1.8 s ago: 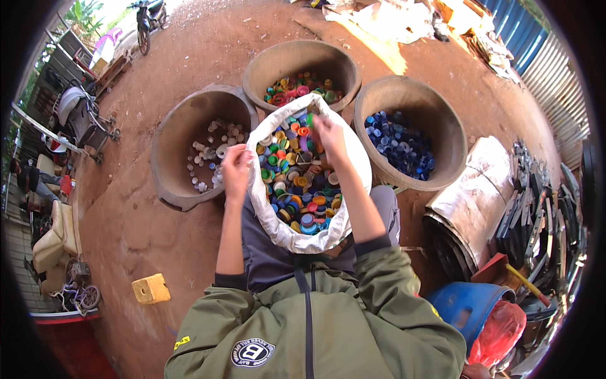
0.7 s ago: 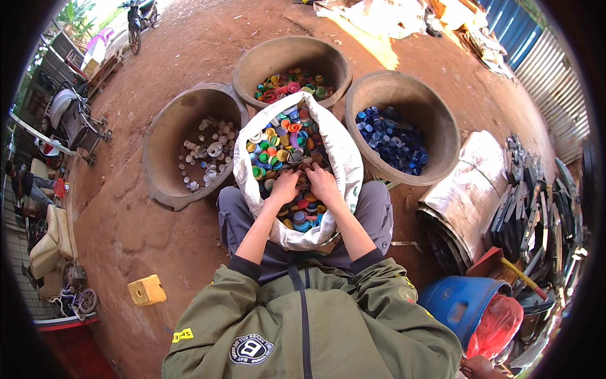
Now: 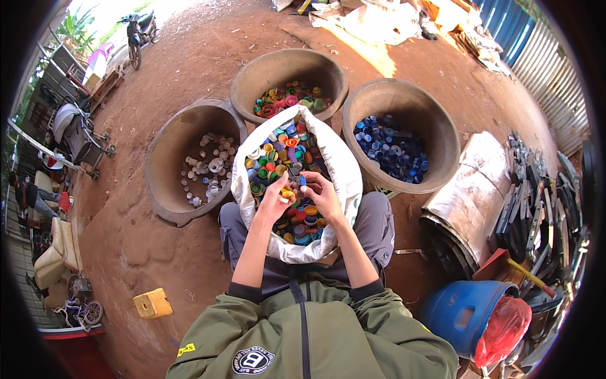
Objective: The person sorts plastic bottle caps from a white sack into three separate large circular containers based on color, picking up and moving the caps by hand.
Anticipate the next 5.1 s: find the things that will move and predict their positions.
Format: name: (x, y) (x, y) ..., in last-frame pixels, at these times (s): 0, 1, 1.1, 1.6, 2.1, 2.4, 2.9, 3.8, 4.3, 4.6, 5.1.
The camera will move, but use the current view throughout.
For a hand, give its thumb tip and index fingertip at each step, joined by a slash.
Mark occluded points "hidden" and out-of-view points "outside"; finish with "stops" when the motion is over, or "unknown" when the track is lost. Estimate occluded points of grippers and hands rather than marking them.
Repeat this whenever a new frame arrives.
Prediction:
handful of yellow and red caps: (287, 193) (288, 195) (289, 195) (288, 196) (286, 197) (282, 188) (281, 181) (285, 187) (288, 179) (294, 176) (294, 143)
blue bottle cap: (303, 181) (293, 185) (304, 177) (304, 185) (305, 193) (305, 197) (299, 193) (305, 168) hidden hidden hidden
left hand: (283, 174)/(292, 179) (283, 178)/(292, 180) (285, 178)/(295, 181) (288, 177)/(295, 183) (288, 184)/(293, 183) (277, 175)/(288, 174) (273, 174)/(282, 169) (280, 181)/(286, 172) (283, 173)/(293, 167) (289, 172)/(290, 160) (267, 179)/(264, 165)
right hand: (302, 188)/(301, 177) (302, 191)/(294, 176) (306, 188)/(302, 175) (292, 194)/(295, 177) (293, 198)/(293, 173) (304, 189)/(299, 176) (291, 202)/(286, 193) (307, 169)/(301, 158) (325, 159)/(315, 153) (303, 168)/(294, 160) (310, 131)/(299, 129)

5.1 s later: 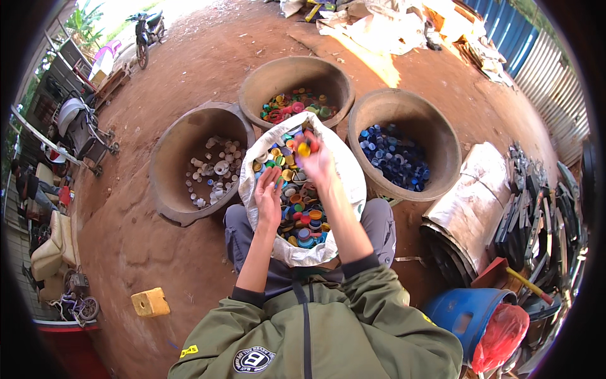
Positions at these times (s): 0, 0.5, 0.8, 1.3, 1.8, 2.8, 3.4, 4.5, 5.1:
large white cap: hidden hidden hidden hidden hidden hidden (289, 202) (295, 192) (307, 162)
orange bottle cap: hidden hidden hidden hidden hidden hidden (312, 206) hidden (316, 186)
left hand: (275, 182)/(273, 168) (289, 194)/(293, 189) (301, 208)/(301, 198) (301, 206)/(302, 194) (301, 216)/(301, 197) (299, 210)/(301, 201) (286, 185)/(302, 189) (288, 175)/(301, 180) (291, 186)/(293, 185)
right hand: (319, 137)/(309, 135) (319, 117)/(307, 118) (315, 202)/(313, 198) (307, 203)/(307, 198) (311, 210)/(309, 197) (314, 202)/(312, 191) (313, 196)/(309, 191) (298, 200)/(303, 187) (316, 160)/(311, 172)

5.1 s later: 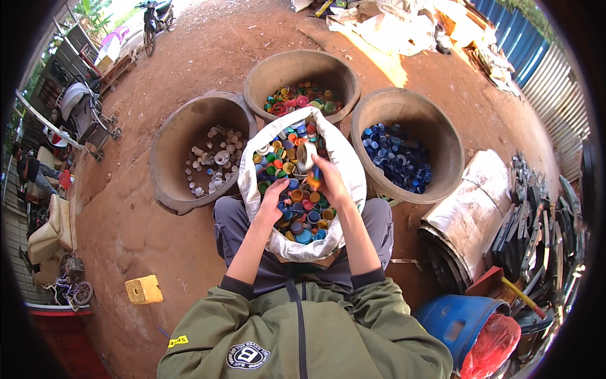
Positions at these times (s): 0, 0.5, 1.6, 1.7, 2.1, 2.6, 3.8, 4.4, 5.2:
large white cap: (305, 156) (223, 157) stops
handful of blue caps: (282, 202) (282, 201) (293, 178) (296, 179) (297, 186) (301, 191) (309, 188) (305, 187) (315, 183)
orange bottle cap: (312, 181) (312, 156) hidden hidden hidden hidden hidden hidden hidden
handful of green, yellow and red caps: hidden hidden hidden hidden hidden hidden (296, 194) (288, 190) (276, 184)
left hand: (287, 181)/(289, 179) (285, 182)/(290, 180) (294, 183)/(294, 171) (299, 186)/(298, 171) (288, 182)/(294, 173) (296, 173)/(301, 170) (304, 199)/(293, 178) (298, 200)/(298, 186) (284, 188)/(278, 178)
right hand: (314, 155)/(308, 167) (316, 132)/(309, 141) (306, 180)/(303, 183) (305, 180)/(300, 182) (306, 180)/(301, 181) (308, 183)/(296, 181) (319, 180)/(301, 178) (319, 180)/(301, 174) (330, 173)/(311, 169)

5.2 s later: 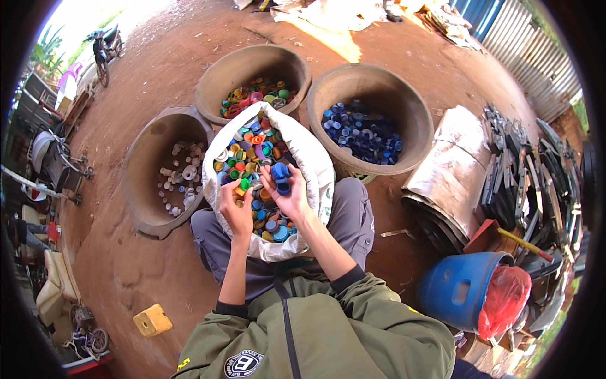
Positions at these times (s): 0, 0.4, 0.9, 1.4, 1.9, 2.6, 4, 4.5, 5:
handful of green, yellow and red caps: (242, 188) (256, 186) (256, 199) (249, 198) (250, 204) (268, 192) stops
left hand: (252, 189)/(243, 181) (261, 190)/(255, 183) (240, 189)/(250, 186) (232, 189)/(241, 196) (249, 189)/(251, 189) (251, 182)/(263, 182) (252, 176)/(262, 181) (260, 178)/(267, 180) (264, 180)/(269, 180)
right hand: (294, 164)/(275, 164) (355, 123)/(319, 114) (277, 209)/(272, 191) (268, 215)/(265, 195) (274, 182)/(274, 179) (278, 174)/(273, 170) stops

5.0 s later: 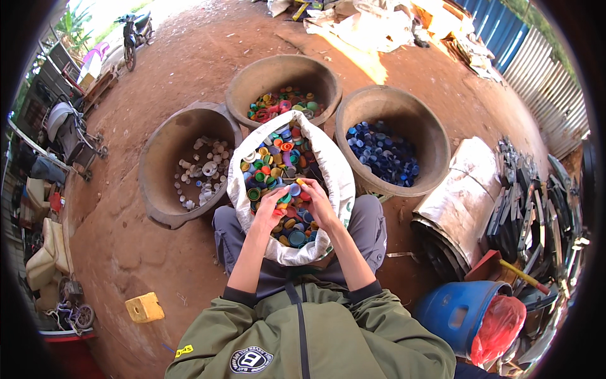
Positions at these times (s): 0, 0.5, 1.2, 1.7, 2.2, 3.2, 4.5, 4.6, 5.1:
handful of green, yellow and red caps: (288, 199) (282, 199) (285, 198) (286, 193) (296, 188) (298, 192) (291, 90) hidden hidden
blue bottle cap: (294, 189) (293, 189) (359, 146) hidden hidden hidden hidden hidden hidden
left hand: (286, 187)/(290, 187) (284, 185)/(288, 185) (284, 187)/(290, 187) (283, 184)/(291, 181) (281, 179)/(288, 183) (290, 197)/(296, 177) (274, 195)/(284, 193) (273, 194)/(283, 192) (270, 187)/(277, 180)
right hand: (304, 186)/(299, 182) (299, 188)/(296, 188) (361, 155)/(349, 153) (307, 180)/(303, 172) (310, 176)/(296, 178) (307, 182)/(296, 183) (308, 71)/(296, 85) (308, 71)/(300, 86) (290, 192)/(288, 180)

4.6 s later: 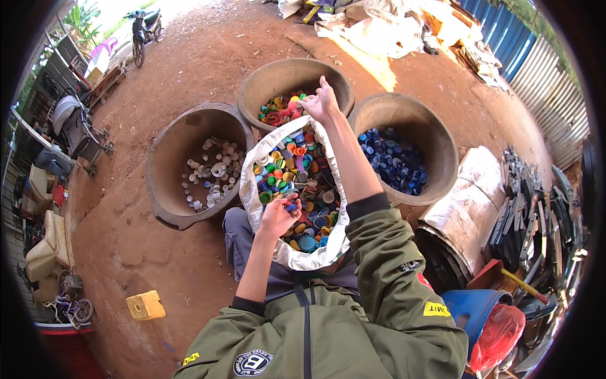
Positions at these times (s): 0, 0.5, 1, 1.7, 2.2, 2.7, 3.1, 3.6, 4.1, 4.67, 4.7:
blue bottle cap: (292, 208) (290, 195) (301, 197) hidden hidden hidden hidden hidden hidden hidden hidden
red bottle cap: hidden hidden hidden (293, 191) (312, 189) hidden hidden hidden hidden hidden hidden
left hand: (285, 198)/(295, 196) (283, 190)/(290, 184) (290, 191)/(300, 189) (290, 189)/(293, 183) (307, 191)/(308, 188) (302, 213)/(298, 199) (304, 224)/(300, 200) (303, 226)/(297, 204) (303, 218)/(297, 206) (298, 197)/(300, 193) (298, 197)/(300, 193)
right hand: (324, 76)/(315, 91) (303, 197)/(302, 185) (304, 201)/(307, 192) (361, 168)/(353, 161) (314, 195)/(312, 184) (310, 116)/(313, 112) (318, 207)/(319, 198) (309, 221)/(311, 205) (304, 225)/(306, 209) (306, 202)/(308, 197) (306, 202)/(308, 197)

